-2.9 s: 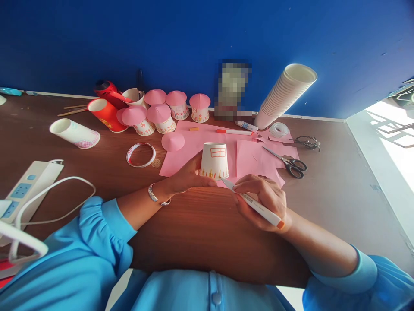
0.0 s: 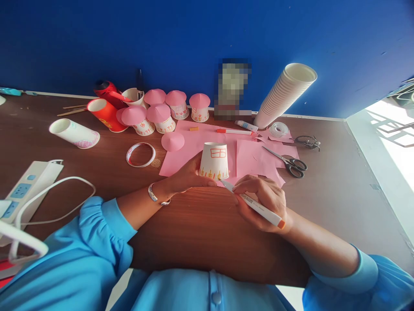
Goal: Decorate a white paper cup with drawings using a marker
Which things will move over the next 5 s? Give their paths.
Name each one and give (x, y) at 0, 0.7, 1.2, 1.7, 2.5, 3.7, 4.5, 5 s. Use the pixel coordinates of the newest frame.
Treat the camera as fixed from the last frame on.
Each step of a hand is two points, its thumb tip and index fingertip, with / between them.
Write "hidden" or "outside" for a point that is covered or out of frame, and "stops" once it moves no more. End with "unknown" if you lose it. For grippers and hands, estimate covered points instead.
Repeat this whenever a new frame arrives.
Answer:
white marker with orange end: (254, 204) (260, 204) (258, 200) (257, 198) (257, 201) (258, 197) (259, 202) (254, 161)
right hand: (236, 193)/(236, 196) (241, 191)/(240, 196) (240, 188)/(240, 193) (239, 186)/(239, 191) (239, 188)/(239, 193) (242, 186)/(242, 191) (241, 190)/(239, 194) (224, 193)/(239, 152)

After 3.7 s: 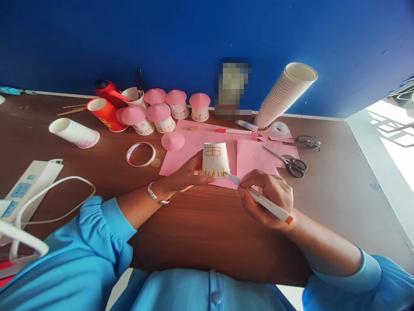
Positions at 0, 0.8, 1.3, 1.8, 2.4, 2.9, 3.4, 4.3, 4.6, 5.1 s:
white marker with orange end: (259, 197) (260, 202) (254, 161) (245, 167) (256, 204) (251, 204) stops
left hand: (217, 183)/(223, 157) (218, 181)/(222, 158) (215, 187)/(228, 163) (226, 196)/(230, 154) (222, 182)/(221, 157) stops
right hand: (242, 186)/(242, 191) (241, 189)/(240, 194) (224, 192)/(239, 152) (222, 185)/(230, 155) (240, 194)/(235, 191) (236, 191)/(235, 196) (236, 189)/(234, 194) (238, 192)/(237, 197) (237, 191)/(236, 195) (238, 189)/(237, 193)

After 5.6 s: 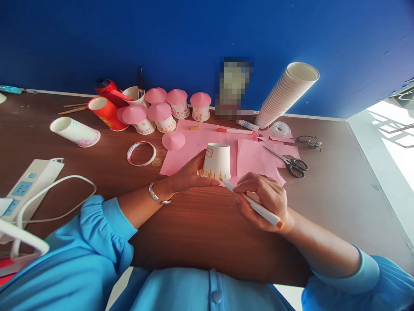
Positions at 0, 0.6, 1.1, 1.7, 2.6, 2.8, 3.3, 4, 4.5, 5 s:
white marker with orange end: (252, 204) (262, 201) (257, 200) (255, 199) (258, 199) (257, 199) (257, 199) (272, 190) (252, 166) (246, 167)
left hand: (224, 186)/(225, 156) (219, 181)/(224, 158) (216, 179)/(227, 157) (218, 181)/(228, 159) (217, 181)/(228, 158) (217, 181)/(226, 158) (218, 183)/(228, 158) (215, 180)/(226, 155) (209, 182)/(229, 162) (226, 191)/(229, 155)
right hand: (238, 190)/(238, 196) (245, 187)/(245, 194) (242, 186)/(243, 193) (242, 188)/(240, 192) (243, 187)/(243, 193) (242, 187)/(242, 193) (243, 186)/(242, 192) (252, 186)/(250, 178) (225, 188)/(236, 154) (224, 184)/(233, 153)

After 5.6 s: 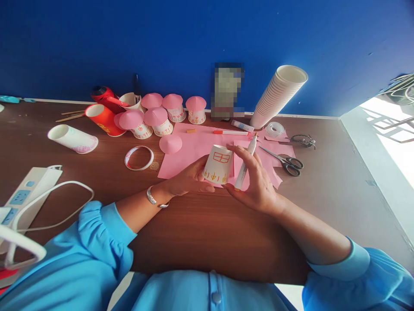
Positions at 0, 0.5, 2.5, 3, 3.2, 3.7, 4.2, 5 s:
white marker with orange end: (246, 162) (263, 163) (252, 171) (254, 170) (254, 169) (254, 170) (255, 170) (255, 176)
left hand: (217, 190)/(227, 160) (213, 182)/(221, 161) (219, 180)/(220, 163) (219, 182)/(217, 160) stops
right hand: (226, 181)/(233, 148) (243, 174)/(252, 145) (237, 167)/(238, 172) (240, 165)/(242, 172) (240, 165)/(243, 172) (240, 165)/(242, 173) (239, 166)/(241, 173) (232, 173)/(237, 178)

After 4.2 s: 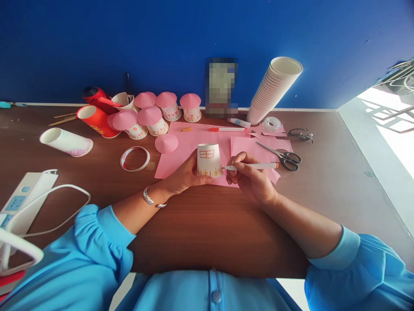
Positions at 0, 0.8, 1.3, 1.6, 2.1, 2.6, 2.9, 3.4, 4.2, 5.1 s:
white marker with orange end: (251, 167) (251, 173) (252, 172) (251, 173) (250, 175) (251, 176) stops
right hand: (234, 163)/(237, 170) (227, 170)/(233, 175) (230, 169)/(234, 173) (228, 171)/(234, 175) (227, 172)/(232, 176) stops

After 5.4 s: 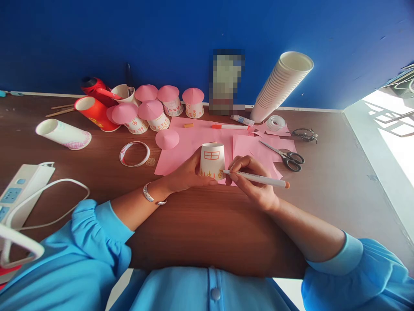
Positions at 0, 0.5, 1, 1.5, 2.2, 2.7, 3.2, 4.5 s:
white paper cup with drawings: (212, 162) (212, 161) (212, 160) (213, 161) (210, 153) (210, 158) stops
white marker with orange end: (255, 178) (260, 174) (256, 169) (251, 169) (245, 164) (262, 186) (255, 190) (254, 189)
left hand: (219, 183)/(219, 151) (221, 184)/(219, 156) (220, 183)/(218, 152) (221, 186)/(219, 145) (217, 174)/(208, 136) (219, 180)/(215, 153) (219, 184)/(216, 152) (218, 185)/(216, 157)
right hand: (231, 174)/(235, 176) (238, 166)/(238, 168) (236, 163)/(240, 156) (231, 166)/(234, 156) (230, 162)/(231, 150) (237, 177)/(236, 179) (229, 180)/(229, 182) (229, 179)/(227, 180)

